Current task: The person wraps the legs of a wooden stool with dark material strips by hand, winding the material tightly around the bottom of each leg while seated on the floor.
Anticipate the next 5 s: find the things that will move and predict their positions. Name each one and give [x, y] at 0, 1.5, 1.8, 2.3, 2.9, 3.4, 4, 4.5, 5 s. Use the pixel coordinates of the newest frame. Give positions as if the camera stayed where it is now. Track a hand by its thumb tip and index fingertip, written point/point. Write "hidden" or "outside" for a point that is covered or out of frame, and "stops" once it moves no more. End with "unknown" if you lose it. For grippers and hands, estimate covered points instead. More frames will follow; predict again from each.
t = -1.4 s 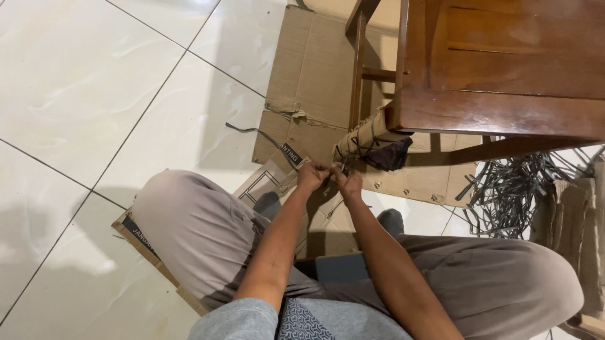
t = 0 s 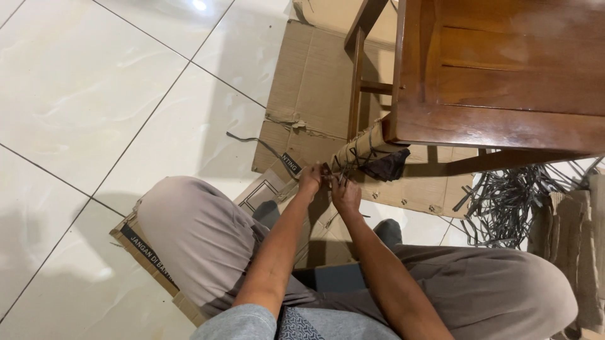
left hand: [321, 162]/[324, 167] [331, 164]/[331, 165] [325, 171]/[328, 170] [325, 164]/[323, 163] [323, 159]/[324, 156] [321, 176]/[325, 168] [321, 177]/[327, 174] [327, 159]/[329, 170] [331, 163]/[326, 165]

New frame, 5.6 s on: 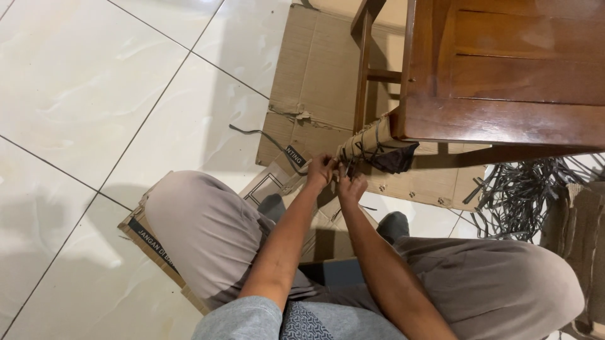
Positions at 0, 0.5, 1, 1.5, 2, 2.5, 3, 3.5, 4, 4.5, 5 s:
left hand: [336, 159]/[334, 159] [334, 158]/[333, 159] [336, 166]/[334, 163] [331, 158]/[328, 166] [325, 144]/[322, 143] [326, 161]/[333, 155] [328, 163]/[329, 160] [326, 150]/[330, 159] [331, 155]/[329, 154] [332, 158]/[333, 157] [329, 160]/[331, 158]
right hand: [342, 164]/[350, 169] [342, 171]/[348, 178] [335, 170]/[337, 172] [349, 174]/[351, 173] [344, 176]/[344, 173] [341, 170]/[341, 168] [336, 166]/[339, 169] [340, 169]/[345, 173] [335, 162]/[338, 169] [350, 166]/[349, 166] [333, 164]/[333, 159]

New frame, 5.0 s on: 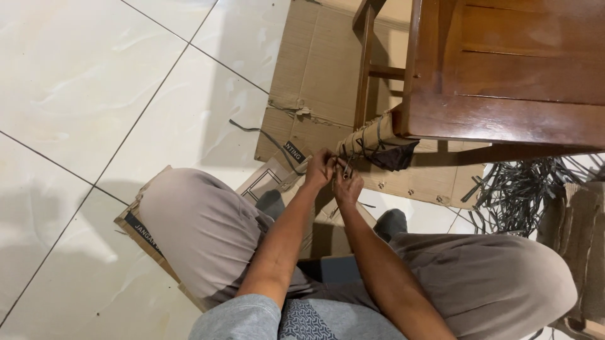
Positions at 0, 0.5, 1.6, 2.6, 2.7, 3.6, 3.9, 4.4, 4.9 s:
right hand: [337, 164]/[338, 158] [341, 165]/[340, 161] [333, 165]/[338, 167] [338, 164]/[342, 169] stops

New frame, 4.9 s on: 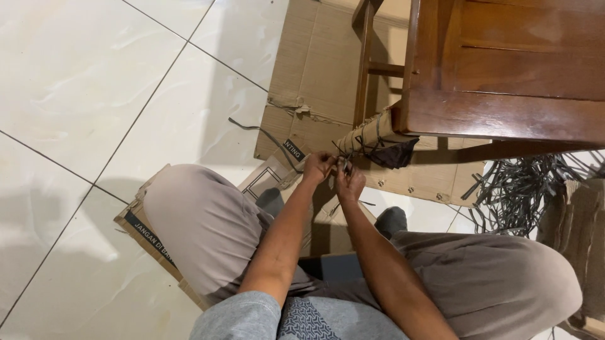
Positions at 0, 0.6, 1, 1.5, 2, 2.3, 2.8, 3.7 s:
left hand: [335, 157]/[334, 159] [335, 159]/[336, 159] [332, 161]/[336, 160] [331, 158]/[334, 156] [332, 158]/[334, 156] [335, 153]/[336, 151] [334, 155]/[331, 154] [318, 146]/[322, 146]
right hand: [341, 163]/[344, 169] [339, 164]/[341, 163] [338, 164]/[341, 165] [341, 171]/[346, 172] [339, 171]/[343, 175] [339, 170]/[343, 172] [339, 171]/[342, 173] [338, 178]/[339, 177]

